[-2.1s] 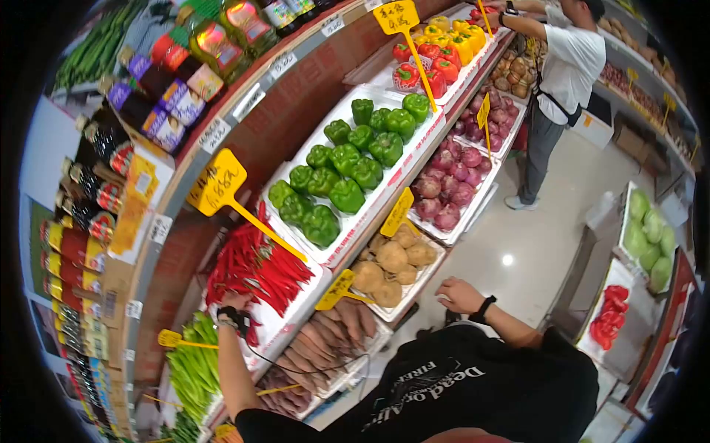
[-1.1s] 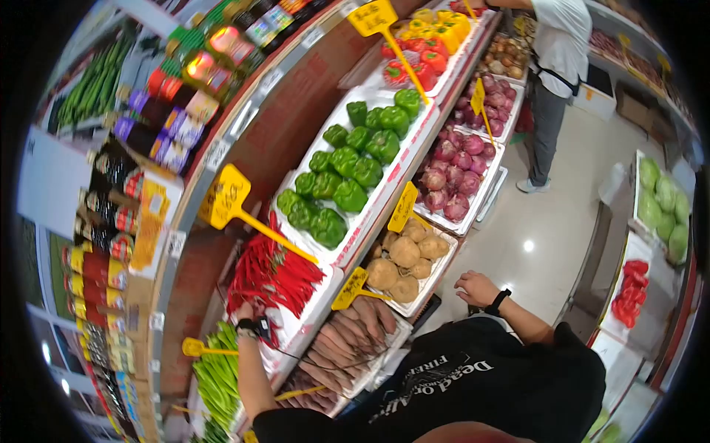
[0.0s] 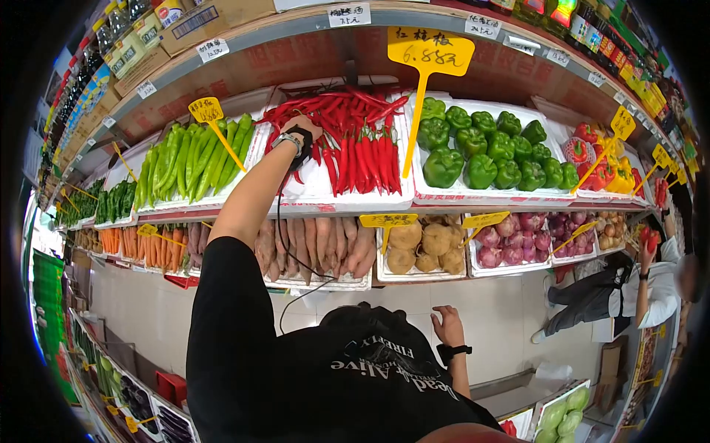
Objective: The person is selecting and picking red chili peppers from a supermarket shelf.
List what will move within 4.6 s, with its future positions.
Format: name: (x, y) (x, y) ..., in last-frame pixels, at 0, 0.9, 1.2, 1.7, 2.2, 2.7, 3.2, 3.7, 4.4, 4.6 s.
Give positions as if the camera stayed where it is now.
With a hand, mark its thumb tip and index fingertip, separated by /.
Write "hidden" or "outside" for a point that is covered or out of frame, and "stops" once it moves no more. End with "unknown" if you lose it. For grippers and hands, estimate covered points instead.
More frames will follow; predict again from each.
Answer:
red chili pepper: hidden hidden hidden hidden (295, 169) (295, 165) (288, 153) (322, 172) stops
left hand: (316, 129)/(311, 138) (329, 161)/(320, 165) (333, 164)/(329, 160) (320, 166)/(322, 162) (300, 159)/(281, 157) (301, 150)/(291, 143) (294, 135)/(283, 137) (321, 160)/(318, 160) (314, 160)/(311, 150) (322, 161)/(312, 157)
right hand: (433, 316)/(436, 310) (429, 310)/(431, 303) (430, 313)/(432, 307) (427, 315)/(429, 309) (421, 311)/(423, 304) stops

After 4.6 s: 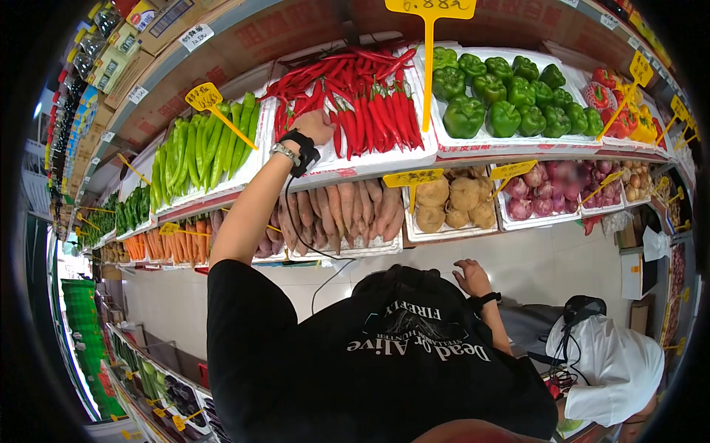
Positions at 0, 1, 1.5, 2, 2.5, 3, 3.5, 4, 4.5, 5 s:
red chili pepper: hidden (299, 146) (296, 147) (299, 141) (339, 131) (334, 132) (334, 132) hidden hidden hidden
red chili pepper: hidden hidden hidden hidden hidden (316, 138) (308, 137) (345, 133) (337, 132) (337, 132)
left hand: (335, 126)/(324, 123) (307, 138)/(287, 135) (299, 131)/(292, 140) (303, 117)/(305, 123) (345, 125)/(327, 120) (320, 137)/(303, 136) (317, 124)/(301, 129) (359, 115)/(346, 121) (327, 123)/(316, 122) (321, 117)/(309, 114)

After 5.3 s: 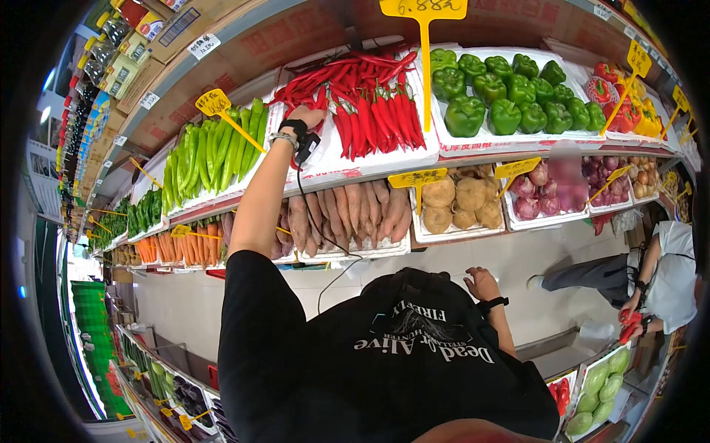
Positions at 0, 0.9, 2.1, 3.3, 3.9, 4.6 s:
red chili pepper: (319, 105) (338, 145) (343, 136) (343, 136) hidden hidden
left hand: (323, 115)/(315, 124) (339, 141)/(332, 149) (313, 120)/(303, 122) (315, 122)/(306, 132) (301, 116)/(293, 116) (318, 140)/(324, 130)

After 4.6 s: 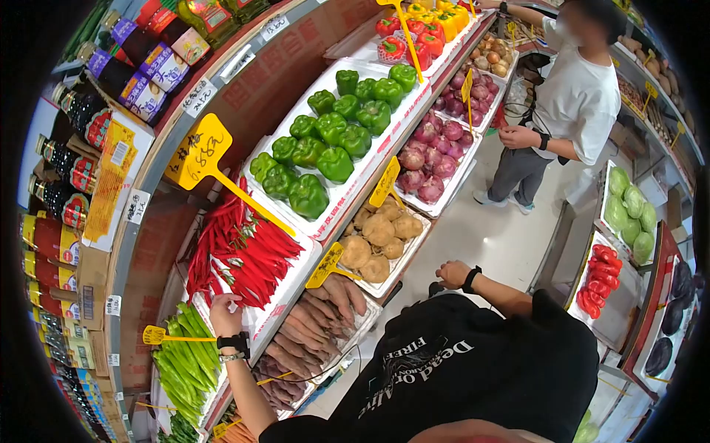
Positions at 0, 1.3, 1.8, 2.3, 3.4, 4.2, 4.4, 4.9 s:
left hand: (238, 305)/(234, 295) (239, 290)/(234, 299) (224, 304)/(220, 307) (229, 320)/(218, 322) (215, 310)/(211, 311) (184, 312)/(189, 316) (187, 309)/(198, 316) (218, 335)/(220, 339)
right hand: (440, 285)/(441, 276) (443, 262)/(443, 255) (448, 264)/(452, 257) (446, 271)/(450, 264) (467, 326)/(470, 318) (288, 341)/(280, 330) (255, 337)/(239, 326) (219, 308)/(219, 304)

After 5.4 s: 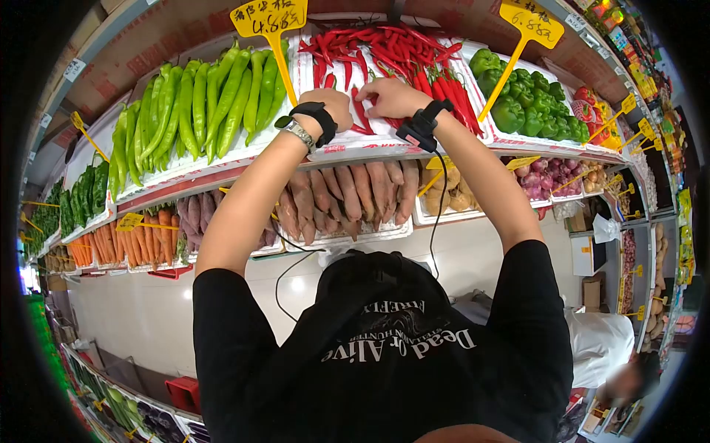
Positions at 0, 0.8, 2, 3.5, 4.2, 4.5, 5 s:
curved red chili pepper: (356, 127) (366, 118) (370, 114) stops
small red chili pepper: hidden hidden (331, 68) (335, 46) (351, 100) stops
left hand: (346, 114)/(339, 112) (358, 117)/(356, 105) (331, 101)/(322, 94) (340, 31)/(333, 33) (342, 128)/(335, 121) (349, 134)/(342, 119) (360, 130)/(339, 105)
right hand: (365, 116)/(358, 101) (383, 116)/(382, 99) (478, 147)/(479, 131) (485, 157)/(487, 141) (486, 159)/(486, 143) stops

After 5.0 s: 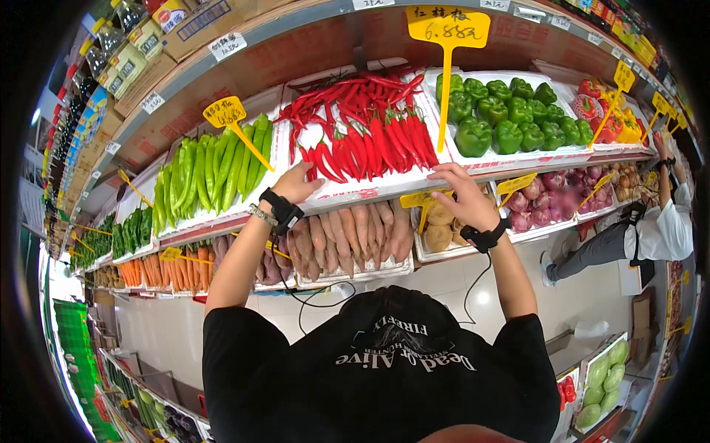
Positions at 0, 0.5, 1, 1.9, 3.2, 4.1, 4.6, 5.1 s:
red chili pepper: (407, 86) (407, 86) (412, 82) (403, 76) (329, 164) (312, 164) (312, 164) hidden
red chili pepper: hidden hidden hidden hidden (298, 109) (316, 97) (303, 102) (330, 162)
left hand: (322, 182)/(309, 163) (368, 123)/(363, 115) (407, 92)/(399, 83) (408, 69)/(403, 74) (338, 151)/(333, 154) (317, 121)/(318, 114) (301, 105)/(293, 103) (332, 171)/(334, 158)
right hand: (438, 194)/(433, 178) (445, 200)/(443, 186) (491, 253)/(492, 240) (490, 257)/(491, 246) (470, 253)/(469, 243) (462, 255)/(462, 246) unknown

